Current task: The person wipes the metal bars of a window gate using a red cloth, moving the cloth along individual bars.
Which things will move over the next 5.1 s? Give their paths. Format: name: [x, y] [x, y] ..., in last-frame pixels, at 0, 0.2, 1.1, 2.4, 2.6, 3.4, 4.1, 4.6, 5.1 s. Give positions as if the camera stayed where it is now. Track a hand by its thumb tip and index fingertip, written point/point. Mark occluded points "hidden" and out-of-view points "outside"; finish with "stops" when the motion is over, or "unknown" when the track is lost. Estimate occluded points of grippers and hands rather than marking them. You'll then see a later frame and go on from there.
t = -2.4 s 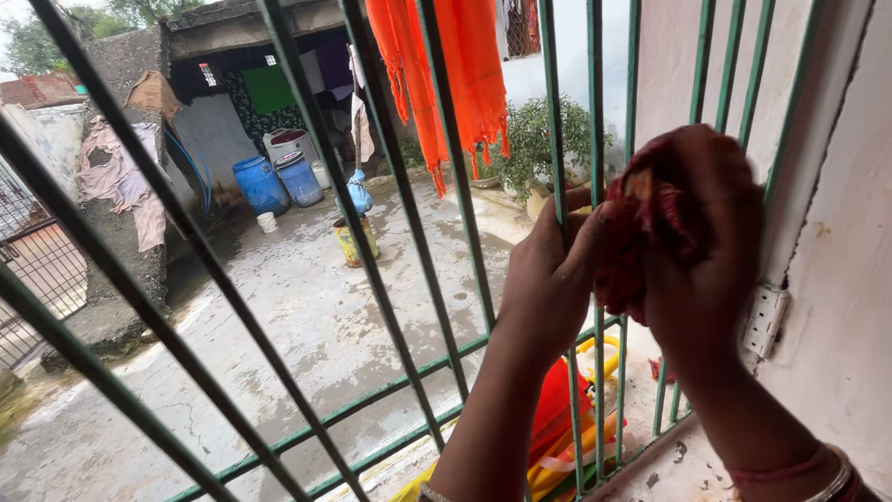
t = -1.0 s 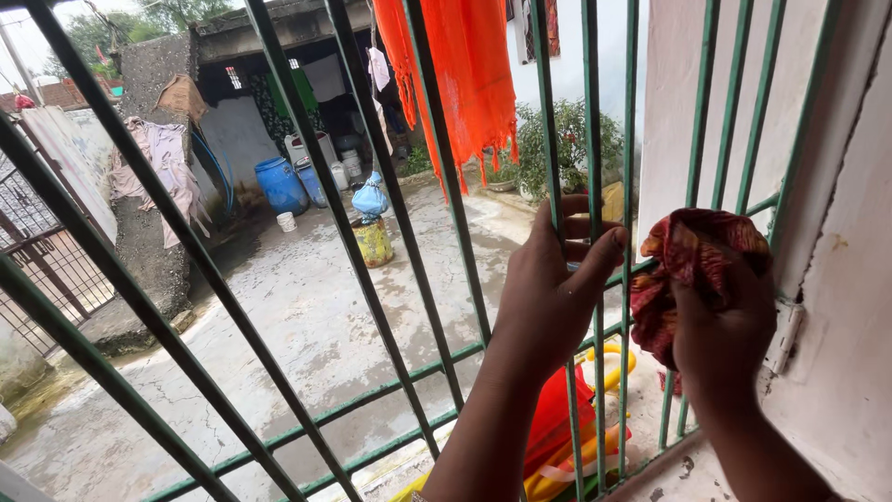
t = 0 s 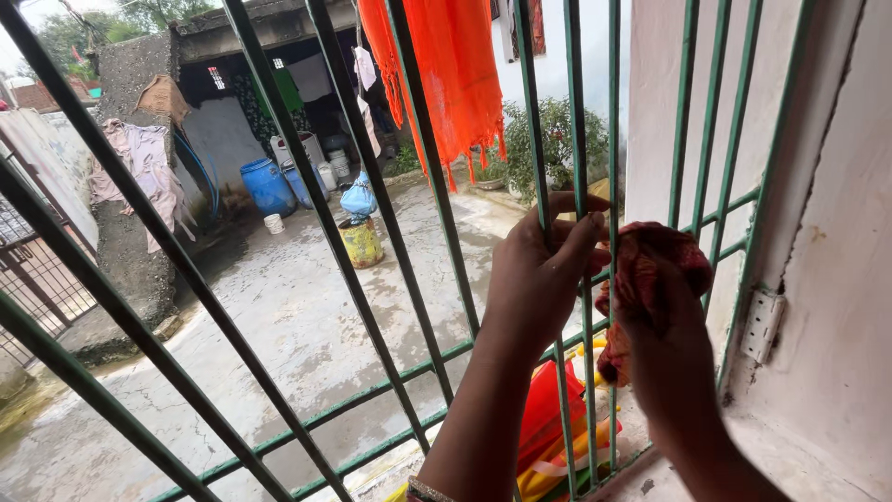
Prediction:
red patterned cloth: [649, 283] [653, 273] [650, 265] [797, 142] [747, 273] [755, 229] [735, 212] outside [735, 173]
left hand: [598, 219]/[598, 211] [599, 222]/[598, 218] [602, 222]/[585, 226] [710, 93]/[688, 83] [666, 110]/[695, 116] [673, 148]/[672, 133] [649, 147]/[660, 137] [654, 145]/[660, 136] [648, 136]/[678, 126]
right hand: [626, 297]/[640, 254] [637, 295]/[658, 248] [650, 286]/[665, 235] [754, 157]/[770, 111] [734, 270]/[718, 243] [695, 261]/[705, 217] [680, 241]/[711, 193] [705, 62]/outside [674, 226]/[721, 171]

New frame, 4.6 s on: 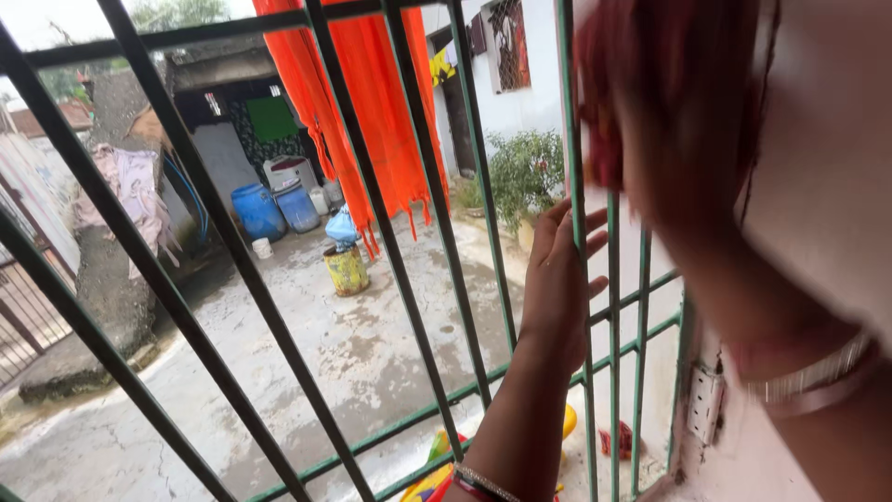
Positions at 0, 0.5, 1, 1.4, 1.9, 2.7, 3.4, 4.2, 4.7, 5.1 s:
red patterned cloth: [655, 77] [651, 248] [632, 370] [607, 139] [629, 259] [630, 248] [653, 288] [626, 355] [632, 327] [648, 304]
left hand: [569, 214]/[583, 201] [559, 207]/[596, 193] [552, 193]/[633, 196] [547, 201]/[604, 197] [553, 202]/[611, 192] [568, 188]/[626, 196] [592, 199]/[618, 196] [599, 202]/[637, 206] [589, 198]/[638, 198] [599, 208]/[634, 211]
right hand: [606, 137]/[680, 63] [593, 301]/[638, 243] [591, 390]/[606, 353] [558, 200]/[610, 119] [583, 312]/[607, 259] [594, 283]/[653, 212] [629, 284]/[642, 254] [589, 337]/[623, 290] [588, 329]/[612, 282] [623, 313]/[632, 282]

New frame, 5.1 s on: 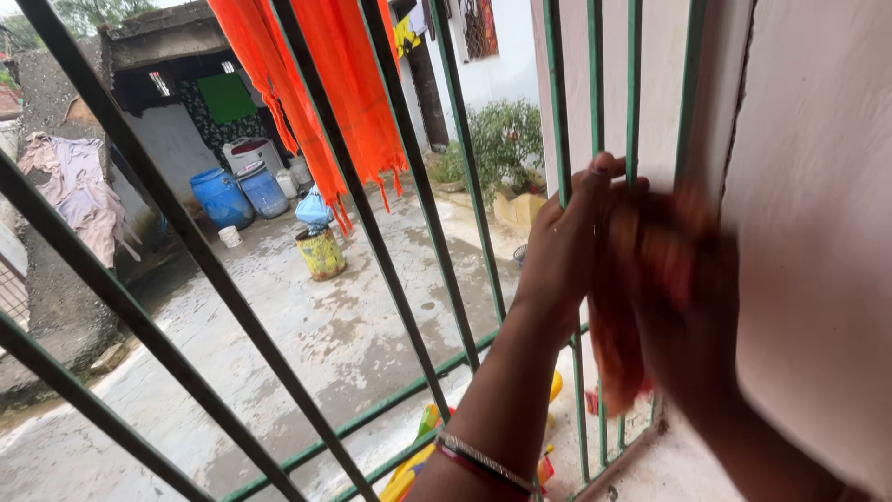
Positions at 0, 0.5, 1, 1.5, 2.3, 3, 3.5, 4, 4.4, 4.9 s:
red patterned cloth: [644, 265] [640, 354] [641, 274] [669, 106] [685, 152] [680, 268] [674, 264] [669, 342] [637, 80] [642, 247]
left hand: [590, 168]/[625, 170] [618, 173]/[634, 160] [610, 177]/[629, 166] [610, 175]/[633, 172] [605, 166]/[634, 160] [582, 157]/[604, 156] [601, 166]/[627, 163] [604, 167]/[626, 163] [548, 156]/[600, 149] [549, 181]/[570, 146]
right hand: [619, 276]/[626, 243] [597, 371]/[602, 325] [606, 289]/[633, 247] [640, 137]/[668, 86] [655, 165]/[701, 106] [631, 318]/[639, 277] [640, 287]/[650, 251] [631, 364]/[637, 317] [609, 93]/[638, 48] [592, 279]/[619, 212]

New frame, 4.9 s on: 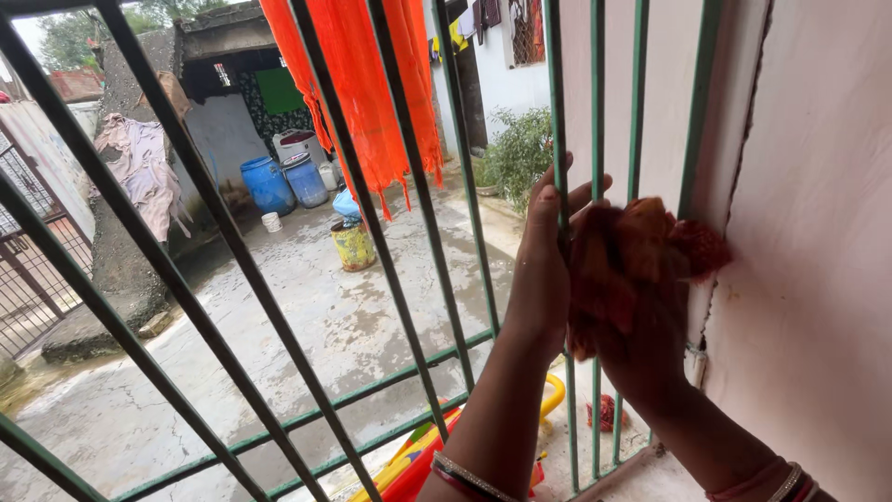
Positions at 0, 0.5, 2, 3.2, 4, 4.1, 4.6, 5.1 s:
red patterned cloth: [627, 265] [620, 126] outside outside outside outside hidden hidden
left hand: [543, 195]/[570, 164] [559, 196]/[590, 185] outside/[208, 331] outside outside outside unknown
right hand: [578, 291]/[610, 230] [611, 71]/[649, 19] outside unknown

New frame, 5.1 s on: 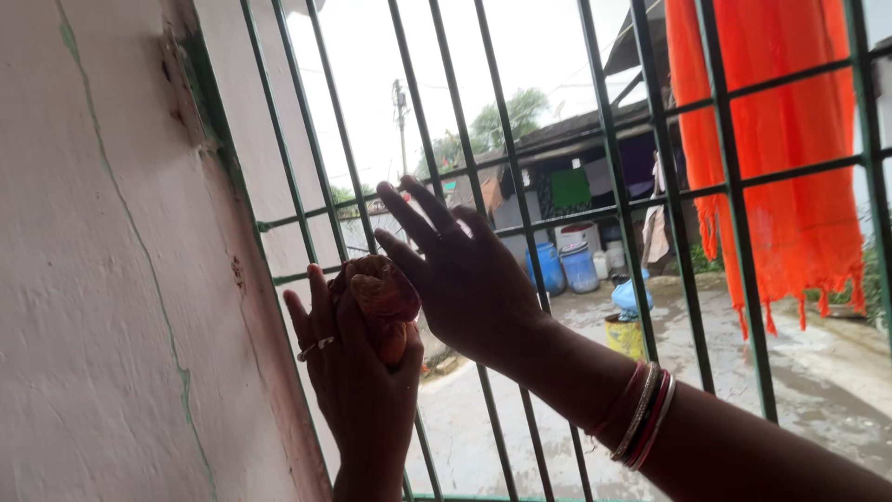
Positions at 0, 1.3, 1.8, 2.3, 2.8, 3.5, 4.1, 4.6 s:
red patterned cloth: [379, 304] [380, 428] [332, 322] [325, 327] [342, 352] [360, 434] [331, 335] [360, 434]
left hand: [409, 324]/[351, 281] [402, 404]/[350, 379] [326, 283]/[293, 277] [323, 294]/[294, 282] [347, 323]/[318, 313] [377, 412]/[337, 402] [337, 300]/[303, 292] [380, 421]/[341, 412]
right hand: [409, 273]/[383, 226] [440, 272]/[412, 282] [447, 297]/[409, 282] [459, 317]/[441, 265] [449, 327]/[491, 255] [446, 332]/[488, 259] [445, 337]/[493, 264] [452, 336]/[501, 262]

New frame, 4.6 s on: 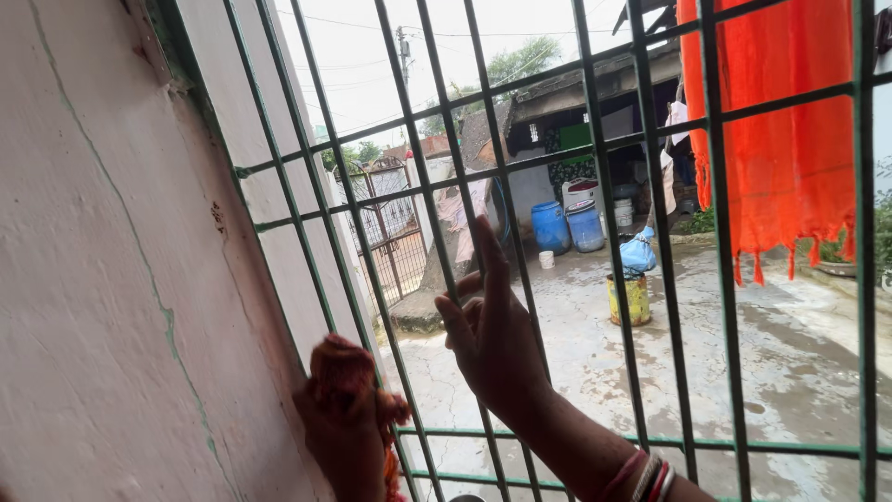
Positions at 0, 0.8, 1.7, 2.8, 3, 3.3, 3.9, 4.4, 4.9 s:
red patterned cloth: [355, 393] [353, 293] [393, 422] [423, 379] [436, 402] [434, 407] [437, 425] [443, 430] [450, 434]
left hand: [374, 381]/[337, 372] [360, 280]/[316, 259] [388, 404]/[363, 378] [436, 364]/[390, 346] [449, 405]/[399, 371] [455, 414]/[395, 385] [453, 403]/[408, 362] [458, 423]/[409, 373] [450, 427]/[405, 372]
right hand: [439, 299]/[488, 221] [439, 315]/[480, 239] [431, 308]/[477, 241] [448, 319]/[479, 247] [448, 317]/[478, 251] [444, 311]/[475, 253] [445, 310]/[472, 259] stops

